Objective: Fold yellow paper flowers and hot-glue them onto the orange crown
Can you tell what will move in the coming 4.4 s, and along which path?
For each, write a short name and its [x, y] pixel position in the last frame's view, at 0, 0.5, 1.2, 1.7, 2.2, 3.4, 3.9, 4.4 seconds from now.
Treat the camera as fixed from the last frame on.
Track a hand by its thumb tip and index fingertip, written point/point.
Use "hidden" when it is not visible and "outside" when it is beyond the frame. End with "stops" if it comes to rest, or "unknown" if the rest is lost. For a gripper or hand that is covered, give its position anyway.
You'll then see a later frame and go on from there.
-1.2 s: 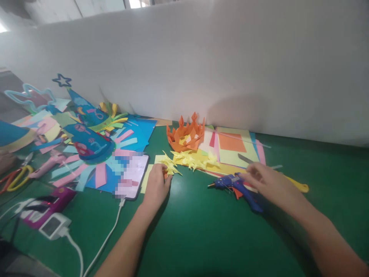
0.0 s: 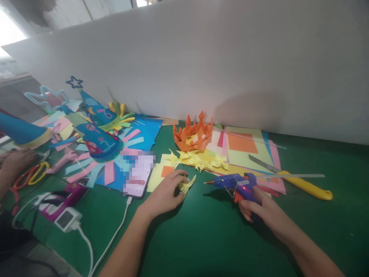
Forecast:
blue hot glue gun: [236, 184] [231, 183] [230, 185] [235, 184] [239, 183] [233, 192] [232, 194] [233, 196]
folded yellow paper flower: [186, 186] [188, 186] [193, 181] [197, 181] [187, 184] [193, 183] stops
left hand: [183, 193]/[191, 186] [187, 190]/[192, 185] [196, 184]/[193, 178] [197, 186]/[194, 178] [189, 187]/[190, 180] [196, 183]/[193, 180] [196, 186]/[194, 180] [197, 187]/[195, 181]
right hand: [237, 198]/[242, 200] [227, 192]/[235, 209] [225, 196]/[234, 215] [227, 194]/[235, 212] [230, 191]/[238, 208] [227, 199]/[232, 213] [225, 202]/[226, 200] [225, 202]/[226, 201]

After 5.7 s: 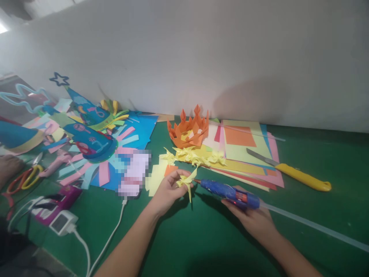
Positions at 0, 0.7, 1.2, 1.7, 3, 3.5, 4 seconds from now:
blue hot glue gun: [231, 194] [239, 185] [246, 185] stops
folded yellow paper flower: [188, 180] [183, 177] [182, 175] [190, 181] [192, 193] [192, 195] [193, 197]
left hand: [190, 184]/[188, 177] [186, 182]/[184, 175] [185, 181]/[181, 171] [196, 189]/[188, 177] [194, 184]/[192, 185] [193, 187]/[193, 189] [194, 190]/[195, 193]
right hand: [223, 199]/[225, 199] [230, 191]/[232, 191] [249, 192]/[256, 192] [197, 202]/[202, 191] [203, 190]/[202, 197] [201, 191]/[201, 200] [199, 191]/[199, 198]

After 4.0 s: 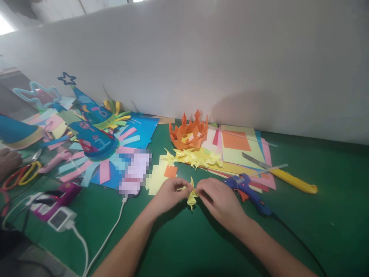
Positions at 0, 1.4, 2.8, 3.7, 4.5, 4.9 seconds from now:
folded yellow paper flower: [192, 195] [186, 197] [189, 185] [188, 184] [224, 164] [225, 159]
folded yellow paper flower: [169, 157] [169, 157] [169, 157] [169, 157] [171, 165] [170, 167]
left hand: [193, 189]/[193, 192] [187, 201]/[189, 196] [195, 193]/[186, 181] [172, 170]/[174, 164] [169, 170]/[169, 165] [168, 172]/[170, 169]
right hand: [198, 190]/[198, 197] [194, 196]/[196, 201] [194, 188]/[194, 192] [198, 178]/[198, 186] [227, 160]/[225, 166] [232, 152]/[234, 161]

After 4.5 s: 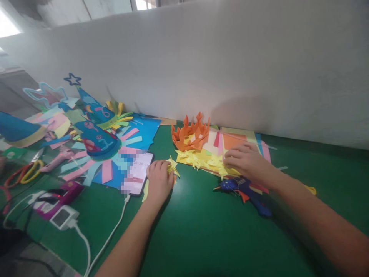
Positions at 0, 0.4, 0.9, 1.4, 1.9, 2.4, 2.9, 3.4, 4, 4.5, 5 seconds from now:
folded yellow paper flower: [173, 165] [172, 167] [171, 168] [172, 169] [188, 178] [191, 182] [190, 182] [190, 180] [188, 183] [187, 181] [187, 178]
left hand: [171, 170]/[171, 165] [171, 172]/[172, 169] [168, 172]/[171, 166] [171, 174]/[171, 168] [187, 181]/[187, 175] [194, 185]/[194, 180] [193, 187]/[194, 183] [190, 185]/[189, 184] [190, 186]/[192, 182] [189, 183]/[190, 183] [188, 180]/[189, 180]
right hand: [228, 161]/[227, 167] [234, 154]/[235, 162] [242, 155]/[237, 156] [250, 199]/[251, 188] [208, 193]/[207, 181] [202, 183]/[196, 181] [199, 185]/[194, 184] [196, 184]/[196, 187] [197, 181]/[195, 183] [198, 184]/[193, 181] [191, 177]/[195, 181]

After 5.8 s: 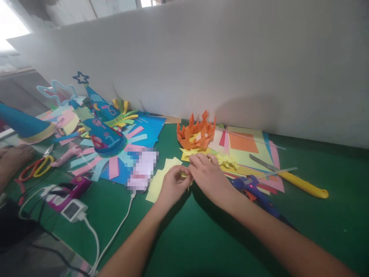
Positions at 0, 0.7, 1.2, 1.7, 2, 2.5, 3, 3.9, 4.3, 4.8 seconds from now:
blue hot glue gun: [249, 186] [247, 186] [232, 179] [232, 177] [230, 180] [228, 181] [229, 181] [228, 183] [224, 178] [225, 177]
folded yellow paper flower: [186, 177] [187, 167] [189, 171] [191, 171] [194, 172] [194, 174] [195, 174] [192, 173] [186, 167] [182, 166]
left hand: [190, 176]/[189, 176] [186, 169]/[185, 164] [188, 170]/[187, 167] [189, 170]/[188, 169] [191, 172]/[190, 170] [194, 175]/[191, 171] [195, 175]/[191, 171] [192, 174]/[189, 169] [186, 170]/[182, 167] [182, 169]/[177, 166]
right hand: [194, 169]/[192, 173] [256, 202]/[255, 188] [232, 197]/[233, 202] [229, 188]/[222, 189] [228, 187]/[221, 194] [225, 188]/[221, 198] [225, 189]/[224, 200] [224, 191]/[223, 200] [222, 187]/[226, 183] [227, 185]/[233, 180]

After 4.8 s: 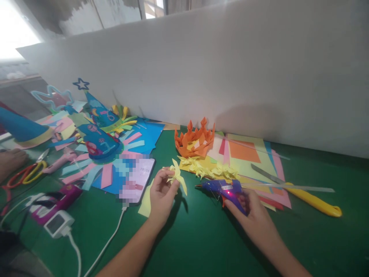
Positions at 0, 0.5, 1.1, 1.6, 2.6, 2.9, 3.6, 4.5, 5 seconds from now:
blue hot glue gun: [225, 189] [233, 188] stops
folded yellow paper flower: [178, 175] [188, 182] [191, 190] [189, 186] [190, 193] [190, 194] [188, 199] [191, 197] [189, 191]
left hand: [178, 180]/[173, 175] [190, 186]/[183, 174] [193, 192]/[192, 183] [190, 189]/[188, 182] [187, 197]/[192, 192] [188, 198]/[192, 194] [191, 196]/[193, 197] [186, 190]/[188, 192] [187, 183]/[186, 189]
right hand: [227, 198]/[233, 192] [209, 214]/[221, 200] [203, 188]/[200, 190] [202, 190]/[200, 193] [201, 193]/[197, 196] [201, 193]/[197, 196] [200, 198]/[196, 201] [196, 203]/[197, 195] [197, 202]/[188, 195]

